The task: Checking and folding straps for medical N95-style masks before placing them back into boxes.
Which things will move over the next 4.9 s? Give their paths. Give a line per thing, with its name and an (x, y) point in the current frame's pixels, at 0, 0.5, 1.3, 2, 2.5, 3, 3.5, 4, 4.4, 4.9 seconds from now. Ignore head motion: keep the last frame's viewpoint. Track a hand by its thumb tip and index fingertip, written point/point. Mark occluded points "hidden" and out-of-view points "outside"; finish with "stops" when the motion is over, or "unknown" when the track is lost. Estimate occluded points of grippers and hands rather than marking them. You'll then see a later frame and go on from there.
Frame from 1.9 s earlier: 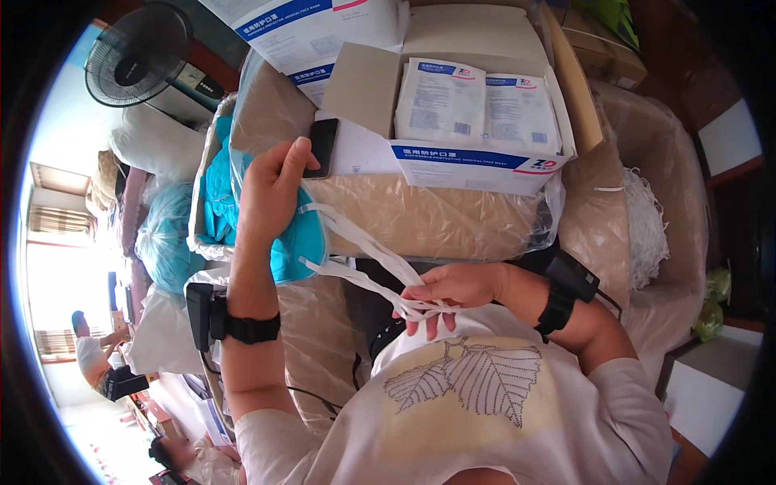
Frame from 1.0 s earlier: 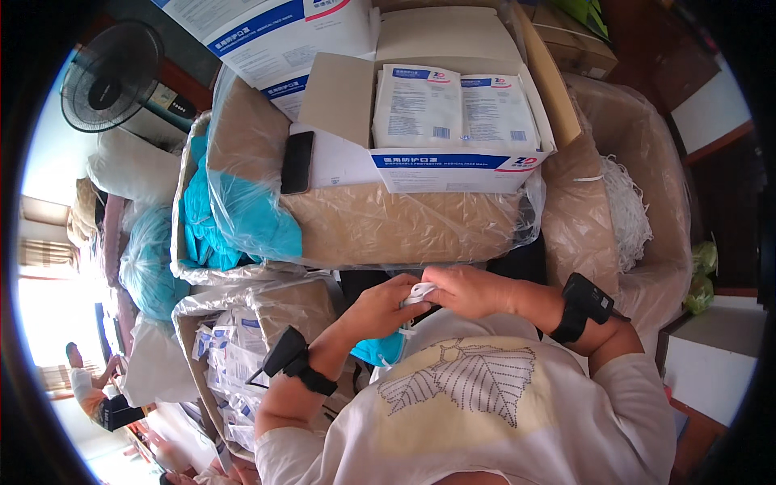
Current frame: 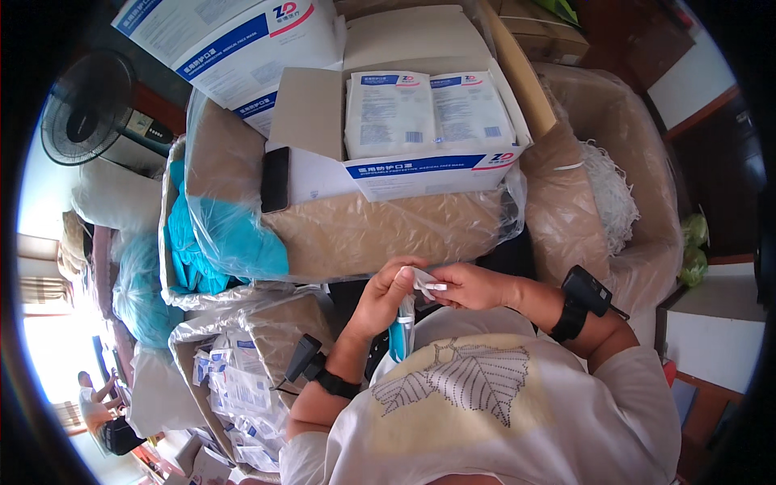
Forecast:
teal folded face masks: (399, 339) (398, 357) (381, 342) (392, 358) (387, 307) (336, 304) (373, 296) (398, 276) (413, 308) (310, 298)
white elastic mask straps: (421, 284) (433, 304) (399, 290) (412, 330) (396, 271) (326, 272) (368, 256) (418, 223) (413, 237) (414, 324)
left hand: (408, 267)/(417, 284) (411, 289)/(420, 312) (391, 277)/(393, 295) (417, 296)/(426, 309) (379, 249)/(376, 263) (290, 248)/(321, 242) (313, 237)/(338, 221) (326, 264)/(334, 264) (387, 262)/(393, 266) (277, 280)/(291, 279)
right hand: (429, 292)/(423, 300) (475, 314)/(485, 327) (404, 277)/(416, 307) (413, 309)/(429, 321) (414, 278)/(428, 298) (444, 278)/(438, 284) (404, 271)/(392, 291) (409, 245)/(411, 255) (412, 247)/(398, 263) (433, 354)/(436, 345)

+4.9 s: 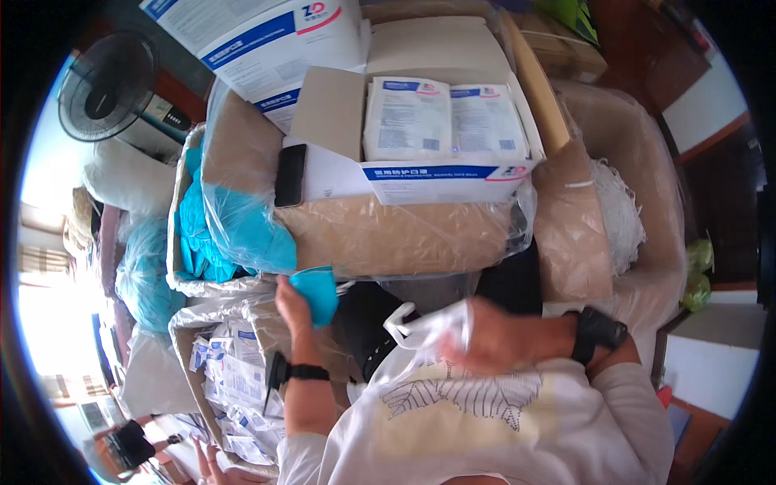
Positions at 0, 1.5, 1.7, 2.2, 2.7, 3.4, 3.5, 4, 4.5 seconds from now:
teal folded face masks: (315, 295) (403, 315) (396, 311) (291, 283) (325, 289) (210, 252) (210, 252) hidden hidden
white elastic mask straps: (418, 325) (424, 311) (426, 309) (555, 281) hidden hidden hidden hidden hidden
left hand: (284, 274)/(298, 274) (397, 273)/(390, 278) (388, 267)/(382, 272) (250, 259)/(265, 253) (295, 267)/(319, 272) (221, 262)/(214, 274) (223, 267)/(210, 278) (258, 225)/(255, 210) (388, 197)/(380, 165)
right hand: (435, 356)/(438, 348) (434, 316)/(437, 313) (438, 323)/(443, 318) (579, 250)/(573, 250) (630, 153)/(626, 160) (579, 228)/(577, 223) (581, 230)/(580, 226) (468, 112)/(476, 118) (436, 117)/(441, 112)

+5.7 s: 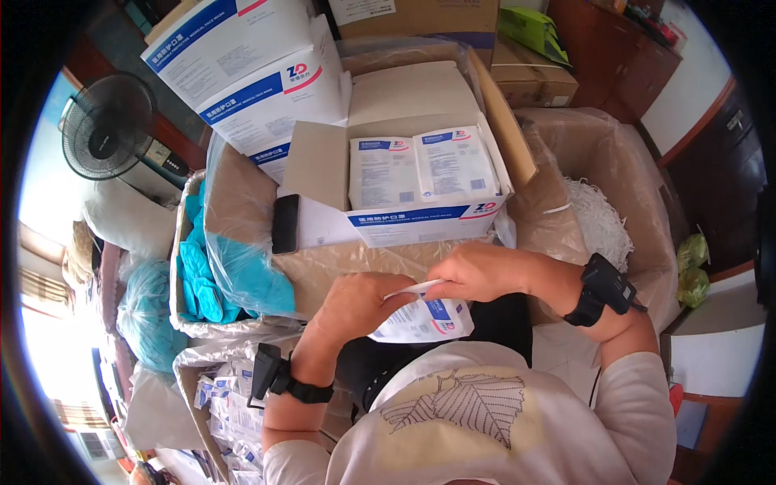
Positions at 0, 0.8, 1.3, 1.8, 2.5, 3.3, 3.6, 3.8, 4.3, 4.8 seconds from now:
white printed mask packets: (421, 314) (427, 341) (421, 334) (424, 343) (377, 312) (407, 319) (408, 318) (416, 310) (399, 307) (403, 320)
teal folded face masks: hidden hidden hidden hidden hidden (419, 303) (411, 296) (417, 279) (502, 318) (459, 341)
left hand: (409, 299)/(409, 286) (434, 294)/(435, 305) (433, 306)/(428, 296) (445, 307)/(437, 308) (343, 262)/(356, 271) (401, 275)/(404, 274) (389, 273)/(392, 271) (383, 269)/(387, 268) (364, 279)/(374, 277) (398, 292)/(398, 289)
right hand: (433, 298)/(446, 291) (444, 309)/(461, 300) (453, 305)/(463, 294) (452, 307)/(464, 304) (474, 360)/(477, 348) (430, 315)/(428, 305) (423, 306)/(428, 299) (435, 280)/(444, 274) (470, 275)/(465, 273) (426, 302)/(429, 288)

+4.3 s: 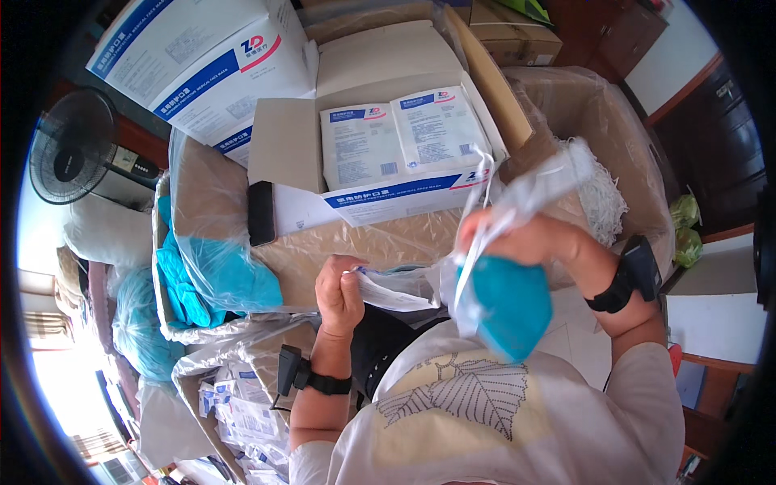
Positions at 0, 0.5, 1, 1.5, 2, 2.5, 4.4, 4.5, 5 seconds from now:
white printed mask packets: (392, 290) (397, 304) (324, 322) (245, 394) (239, 394) hidden hidden hidden hidden
teal folded face masks: (509, 301) (461, 324) (433, 145) (508, 162) (493, 178) (424, 300) (389, 303) (390, 304) (411, 310)
left hand: (350, 267)/(361, 263) (389, 278)/(389, 275) (251, 297)/(262, 296) (213, 402)/(209, 413) (291, 409)/(286, 396) (347, 324)/(358, 287) (371, 288)/(379, 271) (372, 288)/(380, 271) (401, 295)/(405, 268)
right hand: (470, 256)/(464, 252) (421, 285)/(423, 268) (488, 168)/(474, 166) (537, 173)/(524, 171) (530, 191)/(519, 187) (445, 280)/(443, 284) (434, 315)/(416, 295) (434, 316)/(415, 290) (431, 306)/(425, 288)

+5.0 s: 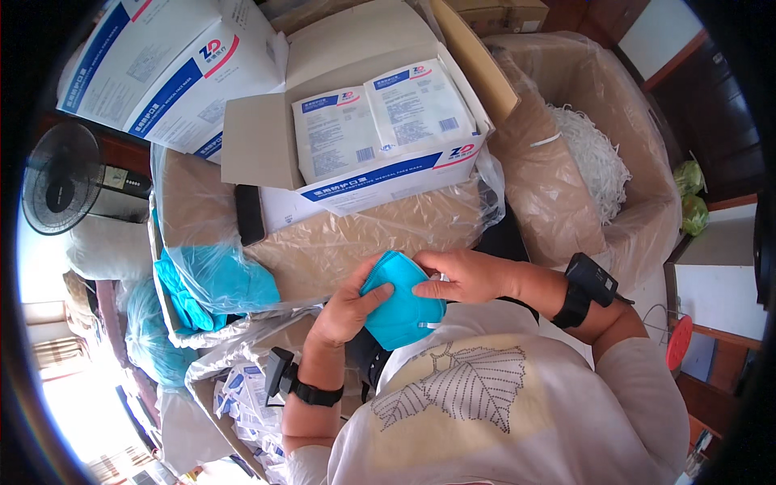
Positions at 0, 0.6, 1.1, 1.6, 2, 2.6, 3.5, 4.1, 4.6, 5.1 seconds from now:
teal folded face masks: (401, 301) (418, 299) (380, 338) (309, 331) (344, 379) (376, 377) (380, 357) (384, 352) (386, 354) (376, 355)
left hand: (390, 286)/(393, 257) (416, 258)/(422, 230) (405, 266)/(409, 266) (324, 269)/(330, 263) (380, 358)/(373, 331) (407, 333)/(411, 342) (415, 306)/(413, 300) (395, 291)/(403, 303) (402, 298)/(410, 307) (402, 298)/(399, 304)
right hand: (420, 296)/(415, 277) (425, 287)/(429, 280) (407, 302)/(395, 312) (425, 314)/(419, 326) (432, 291)/(437, 291) (455, 291)/(459, 295) (432, 285)/(433, 290) (419, 276)/(413, 283) (418, 296)/(409, 283) (417, 303)/(413, 296)

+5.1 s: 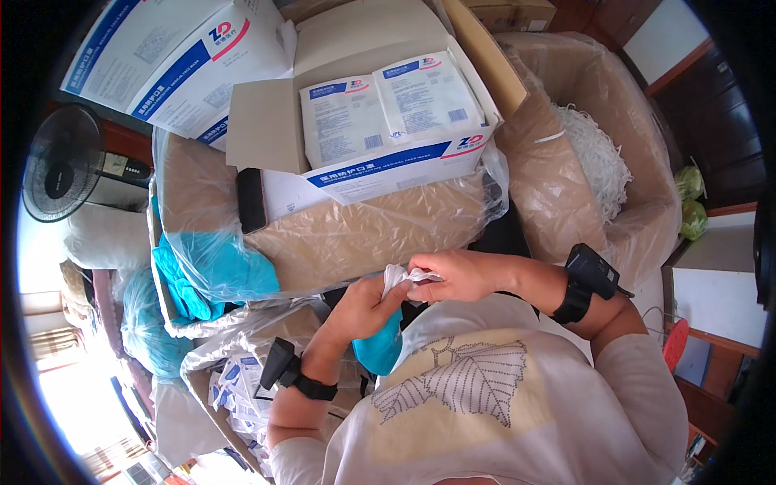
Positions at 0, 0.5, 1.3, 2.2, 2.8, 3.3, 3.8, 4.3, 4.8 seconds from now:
teal folded face masks: (378, 346) (384, 349) (366, 368) (339, 381) (367, 367) (375, 358) (346, 377) (326, 361) (353, 360)
left hand: (406, 288)/(402, 294) (413, 287)/(412, 304) (411, 326)/(397, 336) (363, 336)/(354, 344) (365, 315)/(377, 325) (372, 297)/(385, 305) (377, 326)/(381, 338) (312, 303)/(326, 316) (338, 307)/(354, 311)
right hand: (422, 293)/(417, 286) (425, 297)/(427, 291) (450, 328)/(463, 325) (548, 319)/(563, 322) (400, 280)/(398, 299) (386, 299)/(400, 320) (446, 322)/(475, 325) (512, 267)/(523, 283) (439, 270)/(434, 282)

